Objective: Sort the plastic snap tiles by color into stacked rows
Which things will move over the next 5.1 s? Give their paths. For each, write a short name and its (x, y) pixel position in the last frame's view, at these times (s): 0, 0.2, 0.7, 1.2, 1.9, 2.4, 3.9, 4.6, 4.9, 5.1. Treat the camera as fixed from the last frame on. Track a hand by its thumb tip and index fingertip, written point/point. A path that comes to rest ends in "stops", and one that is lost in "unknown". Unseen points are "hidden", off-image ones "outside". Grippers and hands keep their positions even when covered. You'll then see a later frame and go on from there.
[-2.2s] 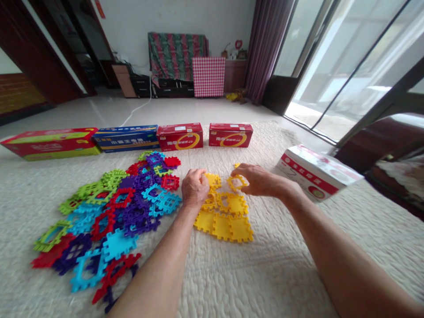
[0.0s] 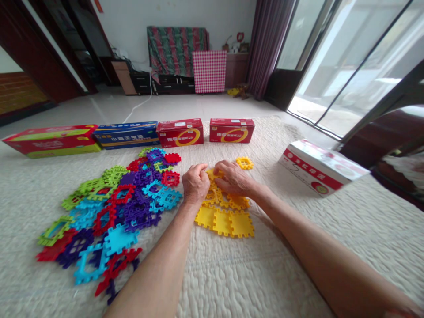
solid yellow tile: (213, 175) (216, 175) (245, 159) (245, 161) (245, 161) (245, 161) hidden hidden hidden hidden
yellow window tile: hidden hidden (217, 179) (217, 179) (222, 176) (224, 180) (242, 162) stops
solid yellow tile: (240, 202) (240, 202) (240, 202) (240, 202) (240, 202) (240, 202) (240, 202) (241, 204) (238, 196) (239, 193)
right hand: (219, 179)/(216, 176) (220, 180)/(216, 172) (247, 164)/(245, 155) (235, 169)/(228, 162) (222, 181)/(224, 174) (230, 182)/(216, 180) (242, 206)/(237, 192) (242, 209)/(236, 197) (245, 197)/(239, 194) (247, 193)/(241, 192)

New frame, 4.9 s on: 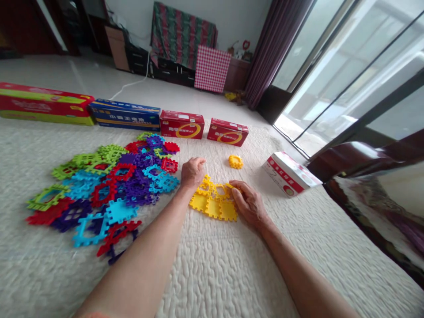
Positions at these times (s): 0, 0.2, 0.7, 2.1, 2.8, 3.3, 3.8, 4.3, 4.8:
solid yellow tile: (230, 187) (231, 185) (236, 179) (237, 159) (237, 159) (237, 159) (237, 159) hidden hidden
yellow window tile: (207, 183) (207, 183) (207, 183) (207, 183) (205, 179) (216, 169) (216, 176) (239, 160) (238, 164)
right hand: (234, 190)/(229, 187) (236, 187)/(231, 186) (236, 183)/(239, 172) (240, 165)/(237, 155) (203, 181)/(206, 180) (218, 170)/(218, 169) (221, 183)/(214, 176) (243, 170)/(240, 155) (243, 173)/(239, 159)

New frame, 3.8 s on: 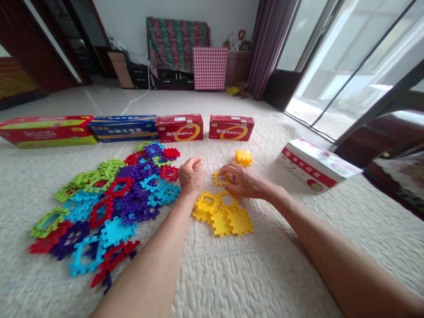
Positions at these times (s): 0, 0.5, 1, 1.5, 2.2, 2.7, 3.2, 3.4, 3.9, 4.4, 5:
yellow window tile: (221, 178) (246, 157) (246, 161) (245, 159) (245, 159) (245, 159) hidden hidden hidden hidden hidden
yellow arch window tile: (227, 201) (227, 201) (227, 201) (227, 201) (229, 182) (229, 183) (254, 161) (250, 163) (249, 163) stops
solid yellow tile: (240, 222) (240, 222) (240, 222) (240, 222) (240, 222) (240, 222) (240, 222) (240, 222) (240, 222) (240, 222) (229, 183)
solid yellow tile: (202, 214) (202, 214) (202, 214) (202, 214) (202, 214) (202, 214) (202, 214) (202, 214) (202, 214) (202, 214) (217, 179)
right hand: (229, 185)/(219, 178) (252, 167)/(246, 151) (254, 171)/(246, 155) (233, 186)/(228, 185) (240, 185)/(239, 184) (239, 190)/(227, 181) (258, 170)/(255, 154) (257, 172)/(251, 157) (253, 175)/(248, 165) (242, 244)/(221, 204) (218, 192)/(217, 172)

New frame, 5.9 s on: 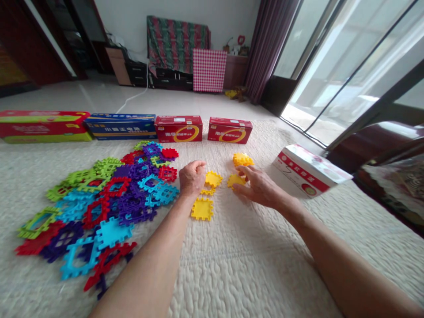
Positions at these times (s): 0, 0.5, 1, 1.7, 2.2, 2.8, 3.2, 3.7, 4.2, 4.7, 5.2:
solid yellow tile: (236, 181) (247, 165) (247, 167) (249, 167) (249, 167) (249, 167) hidden hidden hidden hidden hidden
solid yellow tile: (213, 179) (213, 179) (213, 179) (212, 183) (228, 185) (226, 187) (248, 172) stops
yellow window tile: (207, 191) (207, 191) (207, 191) (207, 191) (220, 194) (214, 191) (215, 191) (214, 191) (216, 188) (220, 184) (222, 184)
left hand: (199, 168)/(206, 164) (199, 168)/(206, 164) (199, 168)/(205, 164) (203, 182)/(208, 170) (213, 197)/(218, 184) (214, 195)/(219, 181) (215, 194)/(219, 182) (215, 194)/(219, 182) (218, 192)/(220, 173) (221, 185)/(220, 175) (213, 182)/(218, 180)
right hand: (235, 185)/(235, 172) (249, 174)/(247, 156) (251, 177)/(246, 160) (216, 186)/(213, 182) (229, 186)/(226, 174) (224, 193)/(224, 182) (246, 179)/(249, 164) (251, 179)/(248, 164) (242, 185)/(236, 172) (228, 187)/(221, 184) (226, 194)/(216, 177)

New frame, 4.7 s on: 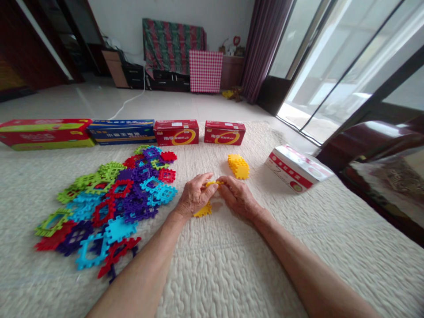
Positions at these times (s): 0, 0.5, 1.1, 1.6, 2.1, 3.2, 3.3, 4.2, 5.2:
solid yellow tile: (203, 210) (203, 210) (203, 210) (203, 210) (203, 210) (211, 189) (217, 189) (221, 186) (247, 174)
yellow window tile: (213, 184) (215, 184) (215, 183) (217, 183) (242, 172) (244, 173) (244, 173) (244, 173) hidden
left hand: (216, 185)/(215, 176) (209, 182)/(213, 180) (207, 182)/(212, 178) (209, 183)/(213, 180) (208, 185)/(212, 182) (190, 174)/(195, 170) (190, 175)/(195, 170) (194, 176)/(197, 171) (193, 178)/(199, 172)
right hand: (222, 186)/(216, 184) (220, 193)/(211, 177) (212, 193)/(210, 174) (214, 189)/(210, 175) (240, 178)/(242, 164) (217, 188)/(211, 187) (222, 183)/(215, 180) (217, 190)/(216, 178) (238, 174)/(247, 158)

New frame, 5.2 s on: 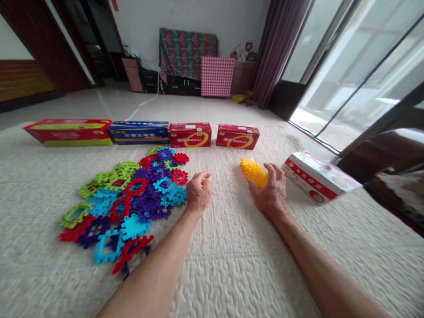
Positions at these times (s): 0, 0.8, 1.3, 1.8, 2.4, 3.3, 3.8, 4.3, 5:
bunch of lime green tiles: (127, 170) (127, 170) (127, 170) (127, 171) (127, 172) (158, 164) (199, 174) (200, 175) (203, 175)
left hand: (205, 180)/(211, 175) (201, 179)/(208, 168) (177, 153)/(183, 143) (143, 159)/(128, 154) (132, 162)/(129, 153) (160, 146)/(161, 145) (164, 147)/(169, 148) (179, 167)/(169, 168) (177, 166)/(174, 171)
right hand: (252, 179)/(262, 163) (224, 175)/(221, 175) (214, 174)/(210, 171) (213, 173)/(209, 172) (213, 173)/(210, 171) (218, 165)/(215, 160) (198, 174)/(200, 163) (203, 179)/(201, 174) (203, 179)/(203, 173)

